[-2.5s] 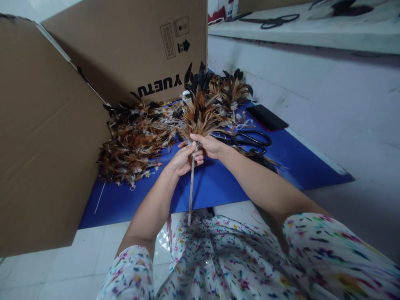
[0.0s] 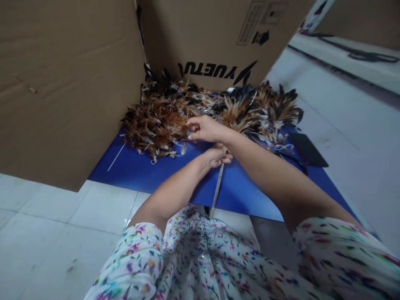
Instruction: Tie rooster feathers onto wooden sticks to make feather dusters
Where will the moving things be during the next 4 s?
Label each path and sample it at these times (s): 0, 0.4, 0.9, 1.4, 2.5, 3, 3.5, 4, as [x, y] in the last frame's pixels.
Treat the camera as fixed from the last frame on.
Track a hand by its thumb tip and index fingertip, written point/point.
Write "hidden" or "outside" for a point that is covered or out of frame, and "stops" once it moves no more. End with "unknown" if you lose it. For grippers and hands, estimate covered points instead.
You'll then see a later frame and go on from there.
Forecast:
feather duster on wooden stick: hidden [233, 134] [235, 136] [238, 135] [236, 135] [241, 130] [249, 132] [249, 133]
small brown feather tuft: [186, 127] [245, 119] [240, 127] [240, 127] [237, 129] hidden hidden hidden
right hand: [189, 139]/[187, 132] [237, 123]/[243, 123] [233, 136]/[239, 135] [234, 138]/[238, 137] [230, 141]/[236, 141] [229, 137]/[231, 147] [229, 137]/[231, 141] [232, 135]/[235, 142]

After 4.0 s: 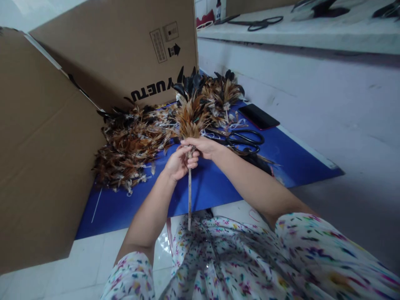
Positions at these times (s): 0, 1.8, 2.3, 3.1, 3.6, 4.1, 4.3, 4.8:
feather duster on wooden stick: [190, 136] hidden hidden [176, 140] [172, 138] stops
white string: [233, 125] [233, 125] [233, 125] [233, 125] [204, 131] [216, 123] [222, 121] [213, 131]

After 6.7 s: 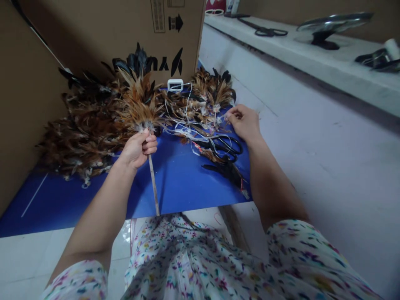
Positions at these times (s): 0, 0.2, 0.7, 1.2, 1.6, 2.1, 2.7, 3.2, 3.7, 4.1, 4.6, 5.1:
white string: [197, 130] [201, 130] [204, 129] [200, 135] [201, 134] [200, 135] [196, 119] [201, 113] [196, 120] [196, 121] [196, 126] [199, 125]
right hand: [228, 116]/[226, 115] [233, 106]/[233, 107] [247, 95]/[254, 94] [255, 93]/[261, 91] [222, 136]/[220, 137] [214, 127]/[213, 127] [197, 107]/[200, 112] [221, 106]/[219, 106] [198, 137]/[192, 137] [189, 139]/[188, 140] [203, 115]/[206, 116] [213, 132]/[209, 134]

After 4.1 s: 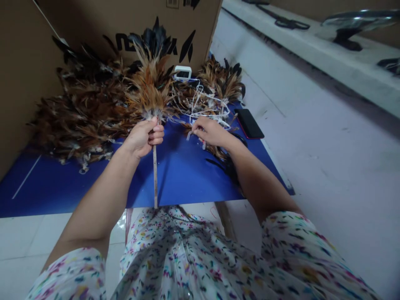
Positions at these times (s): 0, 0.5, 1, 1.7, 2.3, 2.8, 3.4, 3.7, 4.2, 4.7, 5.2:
feather duster on wooden stick: [153, 112] [154, 112] [154, 113] [155, 112] [156, 112] [162, 116] [166, 120] [165, 120] [167, 119] [173, 124] [176, 123]
white string: [205, 112] [206, 117] [206, 118] [214, 114] [214, 112] [205, 119] [200, 120] [200, 119] [201, 118] [207, 122] [214, 124]
left hand: [159, 119]/[154, 124] [160, 120]/[154, 124] [160, 120]/[155, 124] [161, 120]/[156, 125] [162, 122]/[156, 126] [168, 124]/[162, 130] [172, 129]/[170, 134] [171, 129]/[170, 134] [172, 129]/[172, 135] [180, 132]/[174, 141] [180, 135]/[176, 140]
right hand: [195, 131]/[195, 132] [214, 106]/[217, 108] [220, 126]/[216, 128] [233, 92]/[232, 97] [238, 91]/[237, 98] [181, 143]/[176, 145] [184, 137]/[182, 139] [183, 137]/[183, 139] [182, 139]/[180, 140] [179, 140]/[178, 141] [184, 138]/[182, 139]

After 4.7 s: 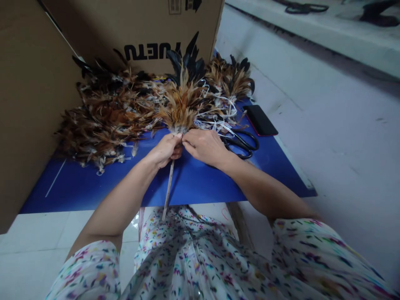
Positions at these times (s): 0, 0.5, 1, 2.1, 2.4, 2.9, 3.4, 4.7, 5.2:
feather duster on wooden stick: [178, 126] [182, 125] hidden [101, 78] [83, 98] [119, 153] [137, 100] [145, 133] [143, 146]
white string: [212, 122] [220, 124] [202, 128] [228, 57] hidden [123, 72] [145, 137] [144, 71] [132, 105]
right hand: [185, 141]/[185, 143] [190, 139]/[188, 140] [208, 125]/[207, 126] [267, 56]/[240, 69] unknown

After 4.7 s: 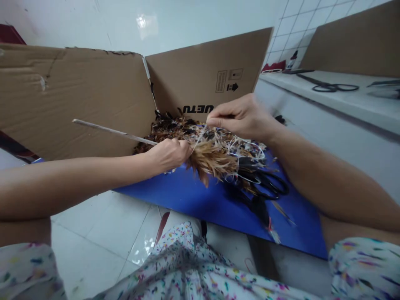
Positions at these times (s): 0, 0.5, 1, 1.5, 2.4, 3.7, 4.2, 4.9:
feather duster on wooden stick: [193, 154] [192, 159] [175, 164] [154, 145] [185, 134] [201, 148] [210, 152] [208, 156]
white string: [204, 132] [190, 140] [220, 161] [227, 172] [210, 170] [213, 175] [217, 175] [217, 175]
left hand: [183, 151]/[181, 152] [181, 155]/[184, 153] [167, 156]/[166, 157] [149, 138]/[148, 140] [172, 144]/[173, 142] [200, 158]/[196, 159] [210, 159]/[208, 161] [209, 162]/[206, 162]
right hand: [206, 125]/[208, 128] [190, 139]/[190, 141] [210, 155]/[209, 154] [229, 169]/[228, 173] [200, 154]/[198, 149] [202, 158]/[205, 160] [214, 159]/[214, 161] [237, 190]/[230, 189]

